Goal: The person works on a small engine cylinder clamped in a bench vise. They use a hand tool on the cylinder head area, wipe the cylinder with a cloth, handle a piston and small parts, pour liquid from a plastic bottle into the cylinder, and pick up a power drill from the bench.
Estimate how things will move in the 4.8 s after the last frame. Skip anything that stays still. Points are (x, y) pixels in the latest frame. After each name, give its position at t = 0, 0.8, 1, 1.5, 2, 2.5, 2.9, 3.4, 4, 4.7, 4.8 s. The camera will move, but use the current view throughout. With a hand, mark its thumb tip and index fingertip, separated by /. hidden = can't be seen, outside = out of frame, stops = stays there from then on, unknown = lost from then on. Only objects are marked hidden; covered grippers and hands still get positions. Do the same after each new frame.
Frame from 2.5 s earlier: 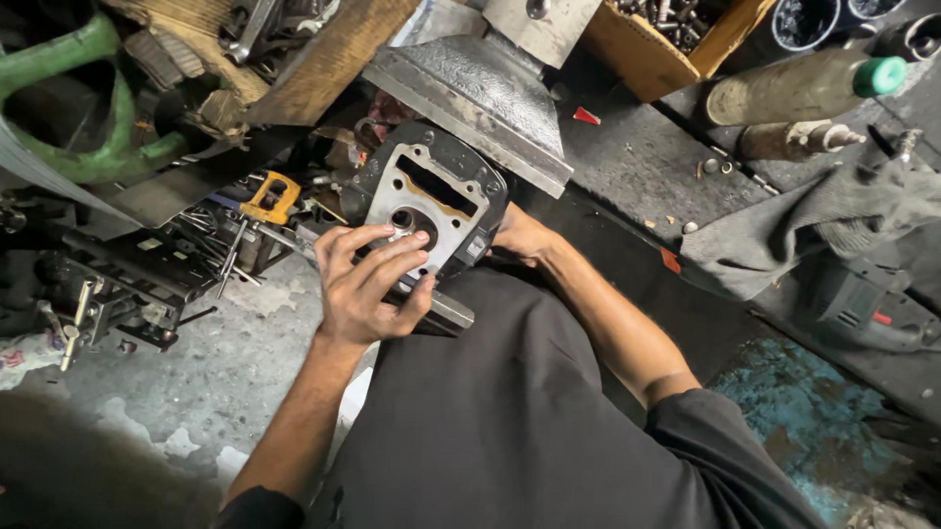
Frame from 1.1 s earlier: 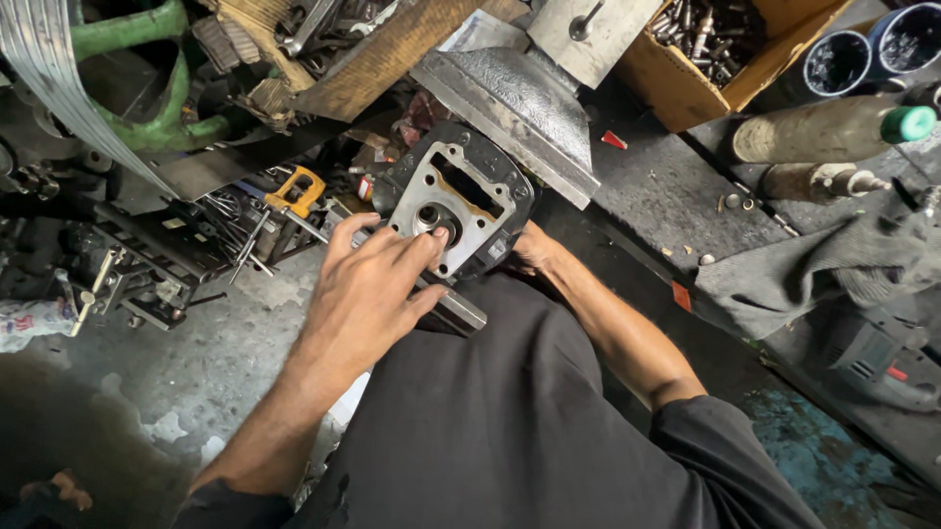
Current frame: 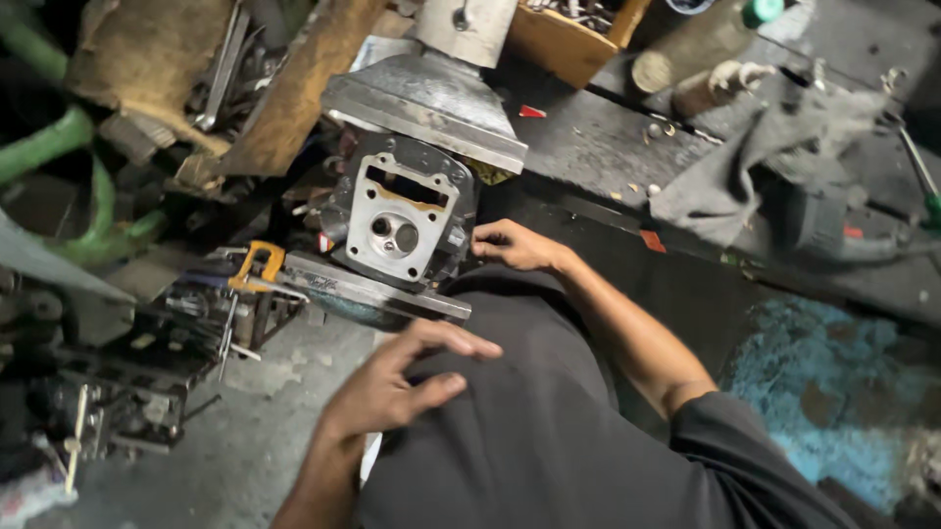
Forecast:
plastic bottle with green cap: (694, 47) (677, 71) (540, 135) (551, 92) (595, 52) (646, 47) (652, 56) (667, 64) (656, 71) stops
engine valve with dark round head: (406, 237) (431, 194) (441, 186) (457, 178) (460, 178) (458, 181) (449, 189) (439, 197) (448, 192) (440, 204) (443, 203)
left hand: (468, 381)/(472, 350) (462, 225)/(493, 217) (465, 217)/(494, 204) (473, 212)/(492, 196) (475, 217)/(491, 203) (481, 219)/(492, 208) (481, 223)/(489, 212) (486, 223)/(494, 213) (473, 249)/(473, 229) (465, 238)/(468, 222) (462, 243)/(466, 226)
right hand: (487, 249)/(480, 245) (627, 87)/(728, 36) (518, 156)/(509, 157) (524, 128)/(505, 151) (556, 78)/(609, 22) (592, 95)/(685, 4) (599, 97)/(701, 22) (630, 65)/(743, 0) (448, 257)/(428, 216) (460, 266)/(416, 229) (475, 265)/(430, 230)

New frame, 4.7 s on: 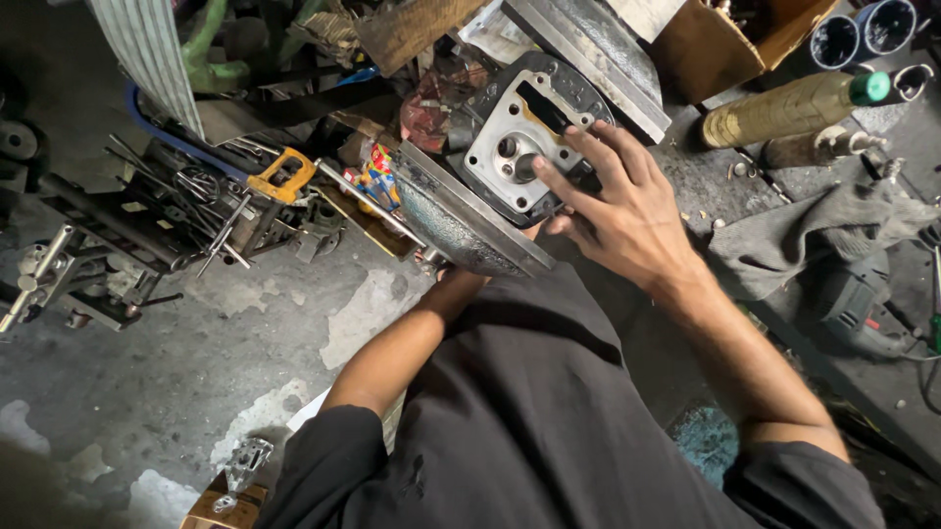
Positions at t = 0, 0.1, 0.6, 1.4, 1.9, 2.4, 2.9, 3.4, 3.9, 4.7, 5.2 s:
engine valve with dark round head: (526, 166) (528, 167) (532, 178) (532, 188) (527, 190) (518, 192) (510, 191) (510, 164) (504, 147) (442, 147) (460, 149)
left hand: (519, 214)/(524, 201) (515, 218)/(521, 205) (521, 213)/(527, 203) (529, 224)/(536, 215) (520, 215)/(529, 209) (519, 212)/(528, 209) (525, 224)/(532, 219) (530, 210)/(538, 207) (520, 190)/(536, 187) (501, 205)/(502, 190) (507, 198)/(510, 195)
right hand: (549, 222)/(532, 168) (561, 227)/(542, 174) (568, 202)/(564, 181) (557, 180)/(532, 170) (544, 205)/(529, 189) (537, 194)/(518, 193) (545, 156)/(529, 153) (561, 146)/(538, 142) (565, 154)/(542, 139) (513, 132)/(484, 144) (512, 150)/(485, 161)

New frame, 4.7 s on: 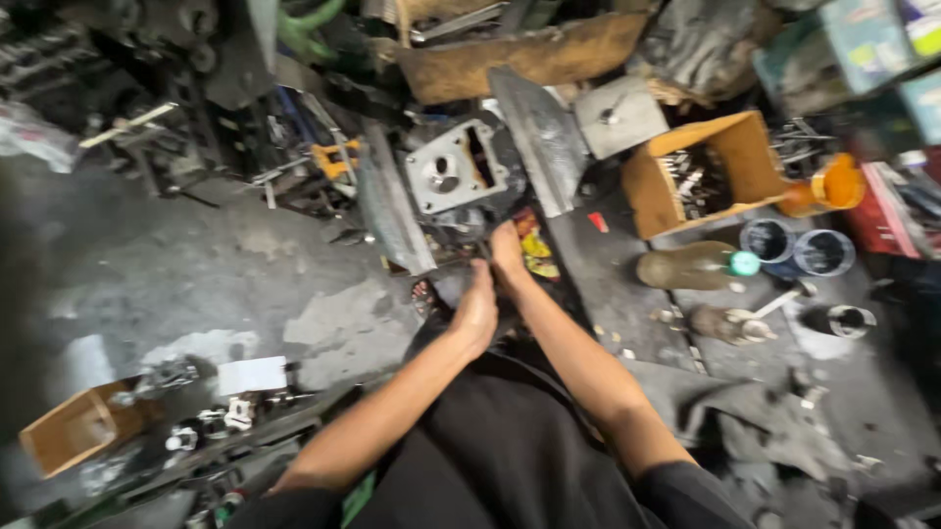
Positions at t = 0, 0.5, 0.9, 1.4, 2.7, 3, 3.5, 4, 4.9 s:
engine valve with dark round head: (448, 184) (461, 193) (476, 210) (480, 218) (488, 217) (486, 210) (489, 209) (492, 213) (485, 216)
left hand: (471, 252)/(486, 248) (481, 251)/(493, 257) (492, 264)/(504, 269) (486, 262)/(499, 269) (499, 269)/(510, 274) (497, 270)/(508, 269) (505, 266)/(515, 266) (500, 258)/(529, 257) (495, 269)/(513, 266)
right hand: (501, 197)/(483, 200) (494, 209)/(478, 213) (498, 223)/(485, 227) (509, 239)/(491, 235) (512, 251)/(498, 249) (507, 220)/(496, 219) (516, 225)/(499, 226) (512, 246)/(502, 240) (514, 235)/(502, 233)

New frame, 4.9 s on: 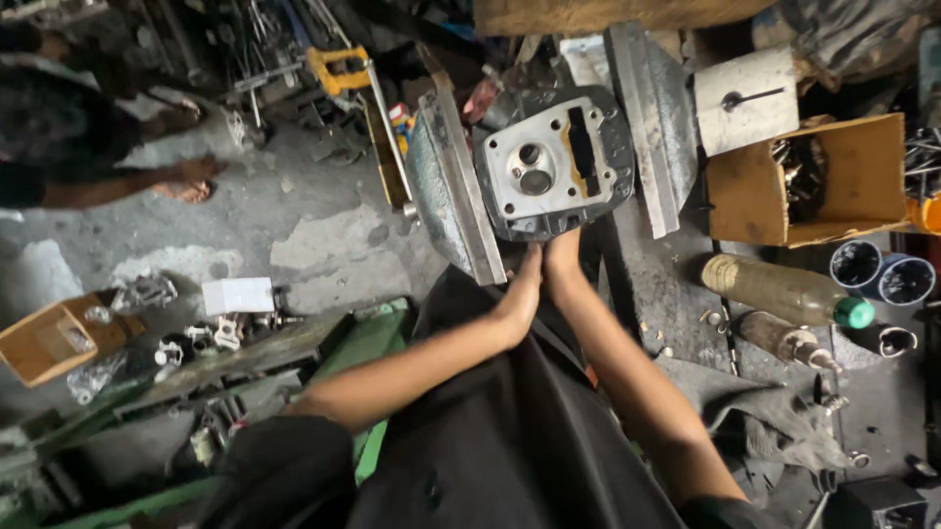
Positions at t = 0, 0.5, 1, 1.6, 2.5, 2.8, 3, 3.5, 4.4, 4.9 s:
grey cloth rag: (765, 423) (765, 423) (765, 423) (765, 423) (765, 423) (765, 423) (765, 423) (765, 423) (782, 440) (718, 484)
engine valve with dark round head: (535, 182) (529, 174) (524, 153) (519, 130) (551, 158) (526, 186) (541, 178) (538, 184) (538, 184) hidden
left hand: (530, 235)/(550, 235) (538, 220)/(546, 223) (530, 198)/(544, 203) (489, 240)/(499, 220) (558, 215)/(569, 229) (566, 223)/(567, 250) (573, 237)/(571, 262) (534, 274)/(522, 281) (566, 355)/(575, 348) (675, 453)/(686, 416)
right hand: (560, 203)/(541, 194) (558, 213)/(536, 201) (550, 217)/(532, 201) (575, 227)/(572, 217) (572, 216)/(598, 167) (539, 229)/(551, 182) (559, 216)/(571, 161) (562, 276)/(580, 257) (685, 382)/(711, 391) (673, 526)/outside

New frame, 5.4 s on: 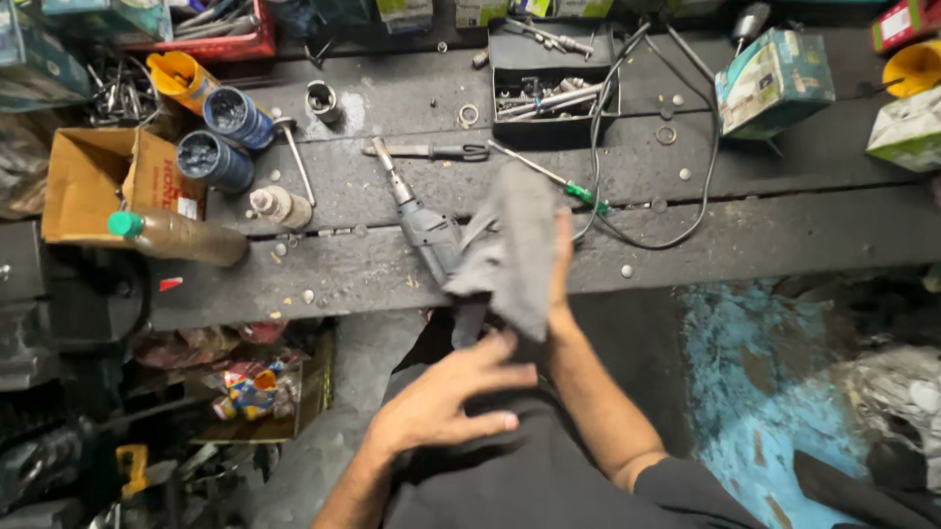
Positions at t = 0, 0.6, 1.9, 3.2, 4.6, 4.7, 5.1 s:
grey cloth rag: (512, 250) (799, 104) (763, 112) stops
grey corded power drill: (434, 240) (434, 240) (431, 230) (387, 241) (385, 238) (388, 236) (399, 244)
T-shaped chuck key: hidden hidden hidden (395, 230) (372, 198) stops
metal grinding bit: (381, 150) (381, 150) (382, 166) (343, 247) (348, 224) (349, 220) (359, 230)
left hand: (510, 417)/(519, 360) (405, 249)/(405, 223) (404, 196)/(408, 196) (371, 253)/(364, 228) (371, 238)/(377, 210) (372, 235)/(375, 210) (386, 245)/(375, 217)
right hand: (518, 233)/(529, 210) (777, 131)/(839, 100) (433, 247)/(438, 206) (381, 219)/(381, 210) (362, 202)/(369, 213) (356, 203)/(373, 208) (328, 183)/(373, 206)

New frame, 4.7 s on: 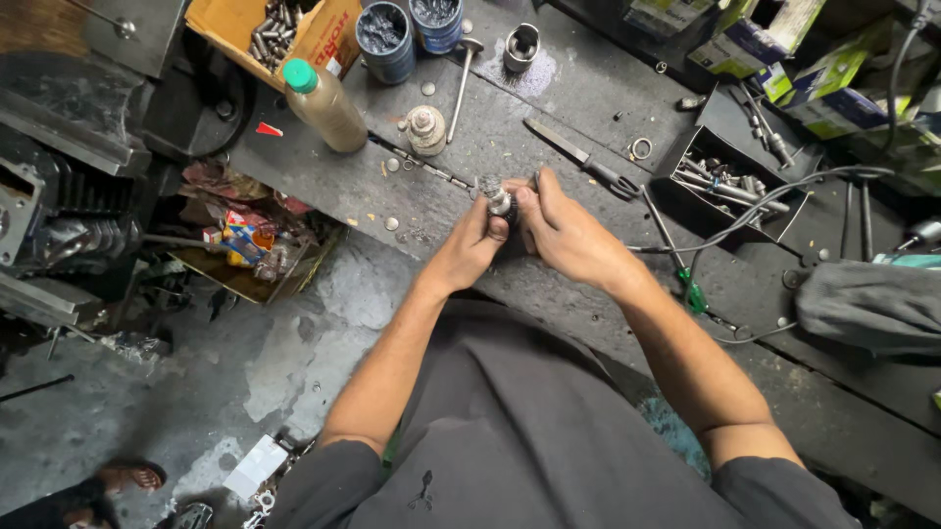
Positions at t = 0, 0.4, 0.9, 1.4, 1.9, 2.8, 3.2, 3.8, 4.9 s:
grey corded power drill: (510, 223) (508, 231) (518, 219) (522, 217) (506, 210) (520, 219) (525, 212) (529, 218) (532, 211)
T-shaped chuck key: (535, 188) (535, 182) (535, 175) (535, 168) (534, 176) (532, 189) (536, 170) (564, 204) hidden
metal grinding bit: (488, 188) (483, 197) (483, 159) (476, 182) (484, 174) (485, 175) (486, 157) (484, 171) (641, 115)
left hand: (506, 221)/(511, 189) (498, 226)/(504, 194) (507, 200)/(504, 170) (487, 216)/(493, 157) (477, 184)/(487, 152) (485, 204)/(492, 166) (486, 193)/(499, 160) (499, 202)/(475, 147) (491, 198)/(506, 161)
right hand: (519, 188)/(521, 196) (503, 150)/(520, 191) (516, 144)/(520, 170) (529, 186)/(537, 136) (534, 223)/(533, 228) (536, 202)/(538, 175) (553, 184)/(554, 162) (565, 175)/(551, 170) (635, 147)/(609, 147)

